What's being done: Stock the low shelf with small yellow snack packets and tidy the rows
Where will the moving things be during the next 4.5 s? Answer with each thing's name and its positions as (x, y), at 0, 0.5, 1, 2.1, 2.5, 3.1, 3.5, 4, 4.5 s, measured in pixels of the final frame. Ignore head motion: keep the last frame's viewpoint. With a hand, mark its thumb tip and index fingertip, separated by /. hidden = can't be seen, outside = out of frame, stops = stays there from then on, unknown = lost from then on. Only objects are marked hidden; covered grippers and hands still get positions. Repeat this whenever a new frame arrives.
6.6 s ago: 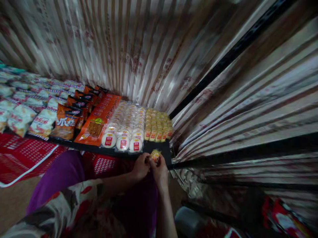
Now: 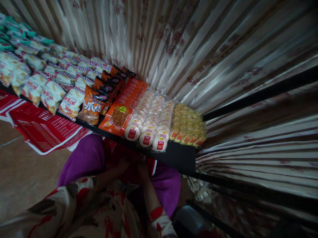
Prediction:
small yellow snack packet: hidden hidden (140, 169) (171, 165) (174, 159) (176, 158) (178, 155) (178, 145) (175, 140)
left hand: (131, 161)/(134, 158) (132, 162)/(132, 162) (136, 173)/(138, 166) (169, 174)/(167, 173) (171, 166)/(170, 166) (172, 169)/(173, 158) (174, 175)/(173, 160) (177, 160)/(178, 149) (178, 157)/(176, 146)
right hand: (133, 161)/(130, 159) (140, 165)/(137, 164) (145, 167)/(140, 167) (181, 166)/(180, 159) (175, 165)/(178, 158) (175, 162)/(179, 157) (176, 159)/(181, 154) (176, 148)/(182, 144) (175, 143)/(180, 138)

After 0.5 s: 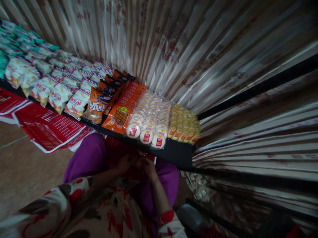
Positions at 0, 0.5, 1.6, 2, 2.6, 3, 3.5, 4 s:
small yellow snack packet: hidden (141, 166) (169, 160) (172, 155) (174, 154) (176, 151) (175, 142) (172, 137)
left hand: (133, 159)/(133, 159) (137, 169)/(139, 163) (168, 167)/(166, 166) (170, 160)/(168, 161) (170, 163)/(172, 154) (173, 168)/(172, 155) (175, 154)/(175, 145) (176, 153)/(174, 142)
right hand: (141, 161)/(138, 161) (146, 163)/(140, 163) (179, 159)/(177, 154) (173, 159)/(176, 153) (173, 156)/(177, 153) (174, 154)/(178, 150) (174, 144)/(179, 141) (173, 140)/(178, 136)

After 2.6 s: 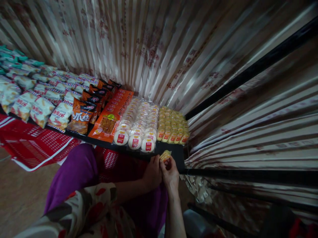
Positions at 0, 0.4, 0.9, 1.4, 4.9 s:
small yellow snack packet: (165, 157) (166, 153) (165, 143) (163, 139) (161, 140)
left hand: (160, 167)/(161, 157) (162, 172)/(161, 158) (163, 157)/(163, 147) (165, 155)/(163, 145) unknown
right hand: (162, 159)/(167, 155) (163, 156)/(168, 152) (162, 146)/(168, 143) (161, 142)/(167, 138) unknown

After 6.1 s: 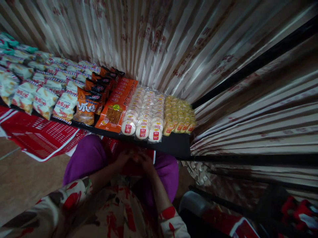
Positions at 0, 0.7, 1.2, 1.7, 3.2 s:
small yellow snack packet: hidden (143, 157) (158, 152) (170, 146) (177, 131)
left hand: (134, 153)/(133, 152) (145, 162)/(138, 160) (161, 160)/(154, 159) (168, 155)/(163, 153) (173, 141)/(171, 133)
right hand: (138, 157)/(136, 153) (148, 151)/(149, 147) (162, 148)/(163, 144) (166, 149)/(167, 148) (175, 131)/(181, 130)

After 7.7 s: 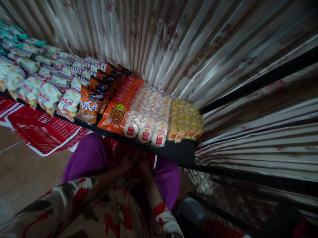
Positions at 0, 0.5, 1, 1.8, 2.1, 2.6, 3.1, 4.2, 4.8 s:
small yellow snack packet: hidden (137, 161) (138, 163) (149, 166) (163, 162) (183, 154) (193, 140) (191, 138) (185, 138)
left hand: (135, 158)/(135, 157) (131, 164)/(136, 160) (134, 162)/(136, 160) (147, 165)/(149, 164) (160, 159)/(164, 157) (180, 153)/(185, 150) (177, 140)/(184, 136) (175, 139)/(184, 136) (191, 127)/(192, 119)
right hand: (138, 157)/(137, 152) (140, 160)/(141, 155) (142, 164)/(143, 156) (149, 172)/(148, 161) (161, 167)/(160, 154) (177, 158)/(179, 151) (189, 142)/(192, 140) (185, 139)/(190, 137) (202, 132)/(204, 127)

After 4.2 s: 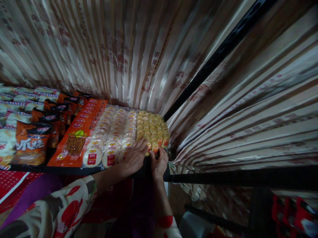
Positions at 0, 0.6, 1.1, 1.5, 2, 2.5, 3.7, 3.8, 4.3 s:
small yellow snack packet: (155, 149) (149, 151) stops
left hand: (141, 154)/(150, 147) (153, 137)/(154, 129) (152, 129)/(153, 123) (150, 131)/(152, 126) (151, 126)/(152, 121) (150, 129)/(151, 122) (165, 133)/(165, 127) (167, 133)/(167, 127) (167, 134)/(167, 129)
right hand: (152, 150)/(158, 147) (163, 140)/(166, 134) (153, 124)/(154, 119) (151, 126)/(153, 121) (152, 121)/(154, 117) (151, 123)/(153, 118) (167, 148)/(171, 142) stops

